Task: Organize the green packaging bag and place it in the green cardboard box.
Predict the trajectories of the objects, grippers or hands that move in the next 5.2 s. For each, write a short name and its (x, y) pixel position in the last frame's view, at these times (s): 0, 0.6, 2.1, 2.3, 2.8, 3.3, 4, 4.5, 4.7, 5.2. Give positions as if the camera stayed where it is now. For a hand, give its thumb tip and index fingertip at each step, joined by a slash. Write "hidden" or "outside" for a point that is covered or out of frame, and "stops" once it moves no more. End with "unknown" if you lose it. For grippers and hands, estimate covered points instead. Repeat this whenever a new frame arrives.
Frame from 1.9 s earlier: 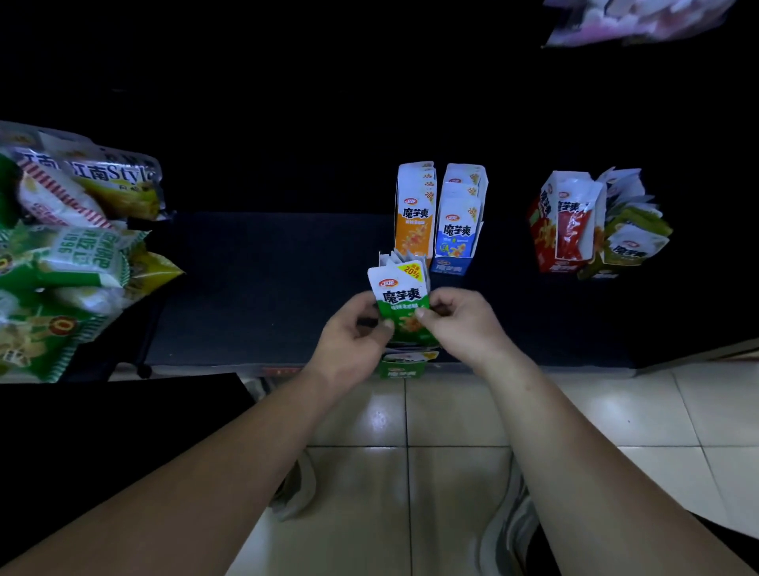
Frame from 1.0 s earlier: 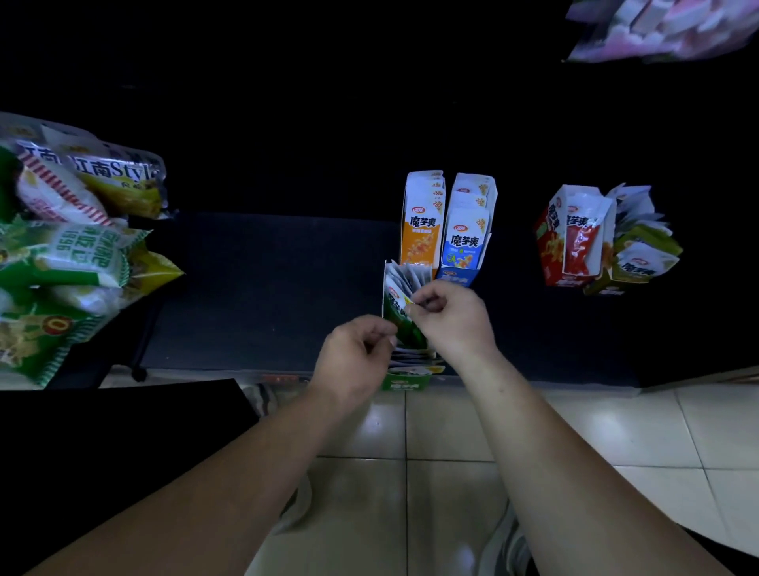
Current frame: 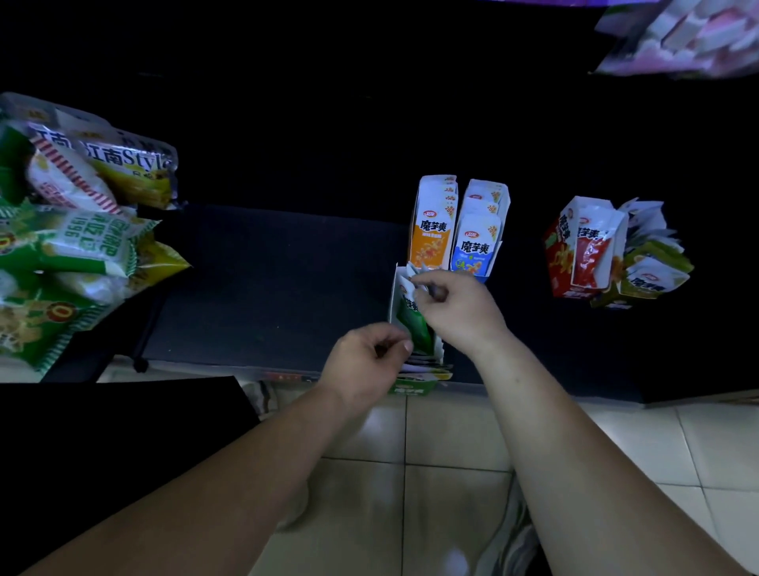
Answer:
green snack packet: (414, 316) (416, 309) (412, 305) (419, 305) (418, 299) (430, 292) (415, 302) (416, 323) (415, 342) (422, 355)
left hand: (406, 341)/(412, 346) (406, 347)/(408, 298) (413, 339)/(409, 338) (413, 333)/(407, 330) (403, 332)/(410, 320) (399, 335)/(407, 319) (392, 303)/(413, 283) (403, 326)/(412, 296) (434, 352)/(422, 321) (421, 351)/(418, 338)
right hand: (416, 292)/(408, 285) (430, 301)/(432, 307) (417, 298)/(430, 296) (437, 296)/(429, 282) (430, 294)/(437, 286) (454, 281)/(452, 300) (431, 292)/(427, 283) (427, 329)/(417, 330) (452, 307)/(439, 296) (429, 286)/(428, 283)

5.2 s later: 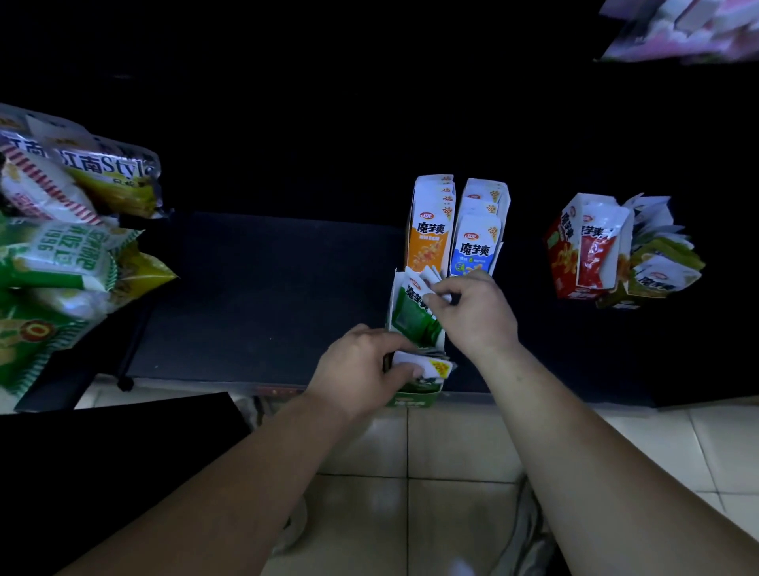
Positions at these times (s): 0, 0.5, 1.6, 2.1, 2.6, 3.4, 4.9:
green snack packet: (416, 311) (422, 302) (423, 334) hidden hidden hidden hidden
pair of green snack packets: hidden hidden hidden (415, 304) (436, 290) (437, 299) (421, 331)
left hand: (421, 363)/(417, 349) (444, 337)/(426, 348) (391, 337)/(414, 329) (387, 341)/(405, 340) (441, 314)/(430, 269) (400, 285)/(413, 280) (385, 328)/(409, 308)
right hand: (428, 292)/(426, 289) (439, 286)/(442, 294) (438, 332)/(428, 334) (422, 286)/(424, 295) (446, 280)/(457, 290) (473, 259)/(470, 271) (450, 319)/(436, 313)

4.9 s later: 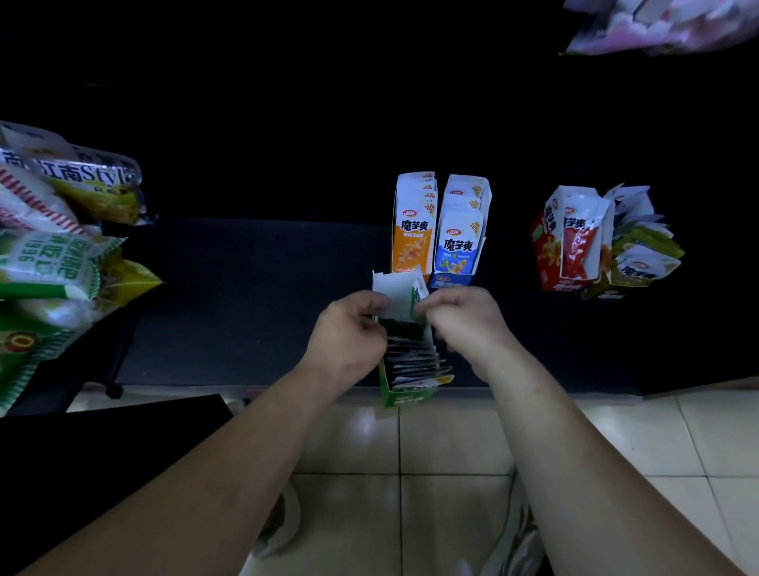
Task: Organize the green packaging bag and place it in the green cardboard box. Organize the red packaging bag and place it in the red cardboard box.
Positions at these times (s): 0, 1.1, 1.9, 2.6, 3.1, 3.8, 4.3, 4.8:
green cardboard box: (407, 352) (407, 352) (405, 345) (401, 333) (496, 342) (538, 293) (521, 245) (505, 235)
left hand: (367, 326)/(391, 306) (390, 306)/(408, 296) (422, 387)/(399, 294) (391, 365)/(387, 302) (465, 378)/(478, 310) (513, 320)/(500, 281) (489, 285)/(469, 253) (487, 282)/(476, 255)
right hand: (431, 315)/(417, 310) (423, 290)/(423, 275) (423, 362)/(425, 307) (416, 345)/(409, 315) (511, 386)/(515, 324) (538, 323)/(565, 318) (492, 285)/(534, 257) (544, 281)/(564, 263)

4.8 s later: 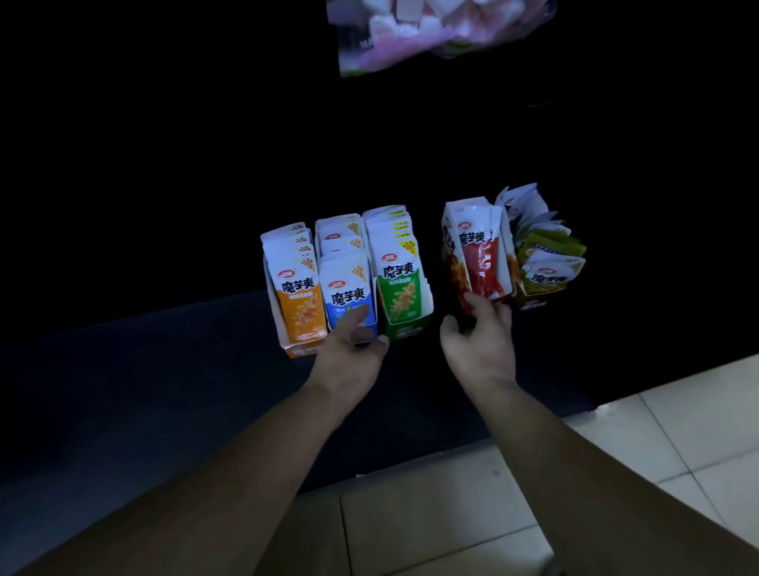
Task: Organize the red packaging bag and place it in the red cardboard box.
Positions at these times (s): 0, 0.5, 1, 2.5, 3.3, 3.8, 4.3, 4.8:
red cardboard box: (476, 255) (463, 271) (411, 390) (325, 432) (304, 444) (312, 432) (361, 404) (321, 444)
bunch of red snack packets: (479, 255) (466, 268) (417, 402) (319, 442) (303, 432) (302, 434) (318, 396) (308, 438)
left hand: (382, 336)/(367, 305) (389, 355)/(373, 320) (383, 456)/(384, 434) (274, 478)/(295, 469) (248, 465)/(258, 467) (260, 467)/(283, 455) (289, 450)/(309, 442) (265, 483)/(291, 468)
right hand: (448, 316)/(467, 288) (438, 343)/(444, 292) (399, 519)/(387, 450) (317, 411)/(317, 380) (321, 396)/(321, 402) (305, 403)/(343, 352) (334, 420)/(380, 371) (299, 436)/(316, 395)

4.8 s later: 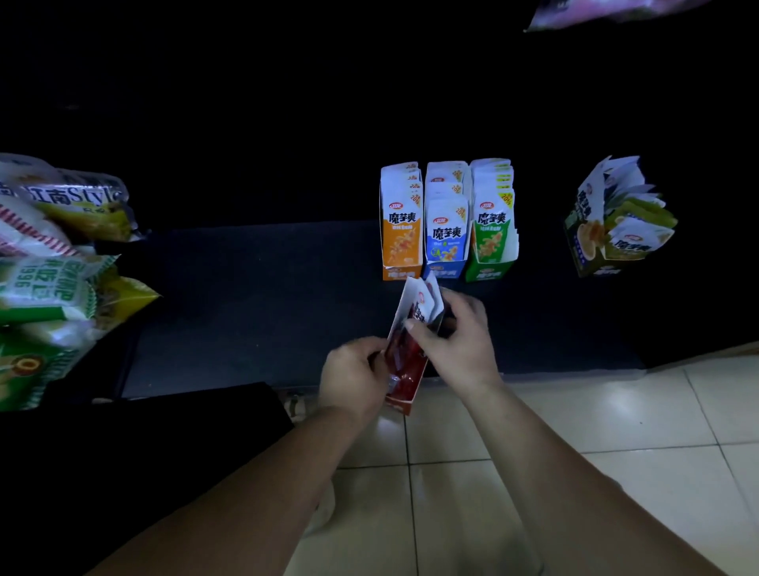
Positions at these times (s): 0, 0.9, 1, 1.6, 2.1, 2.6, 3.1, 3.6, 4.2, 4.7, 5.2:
red cardboard box: (412, 344) (406, 313) (400, 308) (356, 297) (343, 283) (341, 278) (353, 284) (352, 282) (344, 276) (344, 267) (339, 266)
bunch of red snack packets: (412, 333) (454, 299) (457, 286) (417, 282) (412, 276) (414, 271) (425, 278) (405, 262) (406, 258) (413, 230) (423, 236)
red snack packet: hidden (395, 328) (390, 332) (376, 316) (373, 309) (376, 308) (379, 310) (379, 308) (375, 307) (382, 305) (384, 303)
left hand: (377, 357)/(398, 351) (391, 340)/(386, 319) (394, 341)/(383, 316) (418, 348)/(386, 311) (417, 332)/(382, 305) (429, 338)/(369, 296) (415, 345)/(382, 324) (413, 346)/(369, 313) (423, 310)/(374, 303) (420, 301)/(370, 294) (405, 298)/(391, 308)
right hand: (410, 326)/(424, 300) (465, 297)/(471, 289) (465, 289)/(471, 281) (420, 281)/(421, 272) (417, 272)/(418, 262) (419, 270)/(417, 265) (429, 281)/(426, 268) (413, 260)/(414, 257) (413, 248)/(419, 250) (419, 221)/(426, 233) (431, 226)/(433, 232)

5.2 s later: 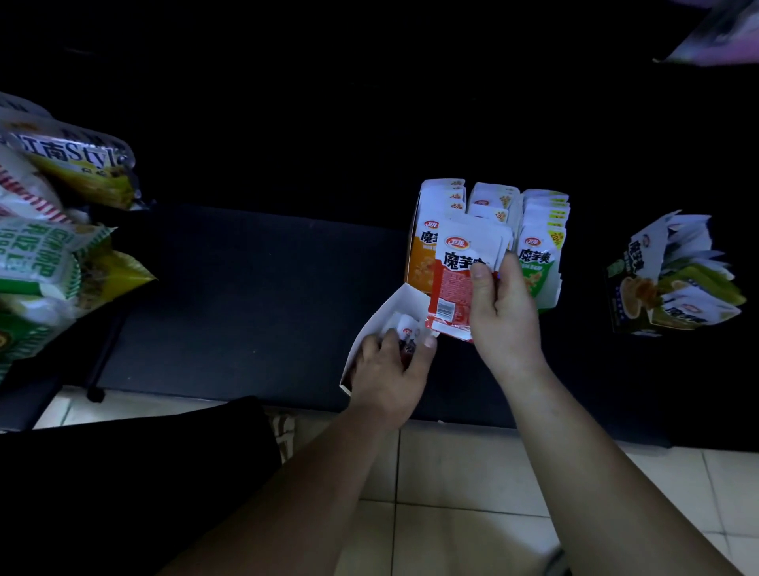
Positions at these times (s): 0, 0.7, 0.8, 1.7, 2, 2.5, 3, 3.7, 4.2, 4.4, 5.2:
red cardboard box: (385, 334) (433, 366) (491, 522) stops
bunch of red snack packets: (466, 274) (458, 296) (471, 289) (569, 342) (576, 279) (614, 284) (629, 292) (662, 299) (614, 291) (630, 276) (620, 294)
red snack packet: (403, 335) (418, 343) (410, 331) (487, 300) (508, 227) (541, 303) (489, 272) (459, 268) (511, 290) (551, 279) (538, 292)
left hand: (431, 338)/(409, 339) (402, 353)/(407, 335) (385, 343)/(398, 328) (451, 230)/(476, 229) (534, 268)/(551, 256) (588, 298)/(555, 180) (499, 234)/(475, 203) (482, 236)/(482, 236) (540, 244)/(527, 221) (605, 225)/(570, 201) (508, 252)/(536, 163)
right hand: (478, 267)/(477, 271) (472, 290)/(476, 297) (482, 282)/(482, 291) (655, 287)/(592, 278) (611, 230)/(567, 222) (610, 256)/(595, 210) (611, 258)/(634, 214) (661, 248)/(694, 226) (602, 249)/(640, 220) (639, 214)/(626, 213) (647, 259)/(618, 228)

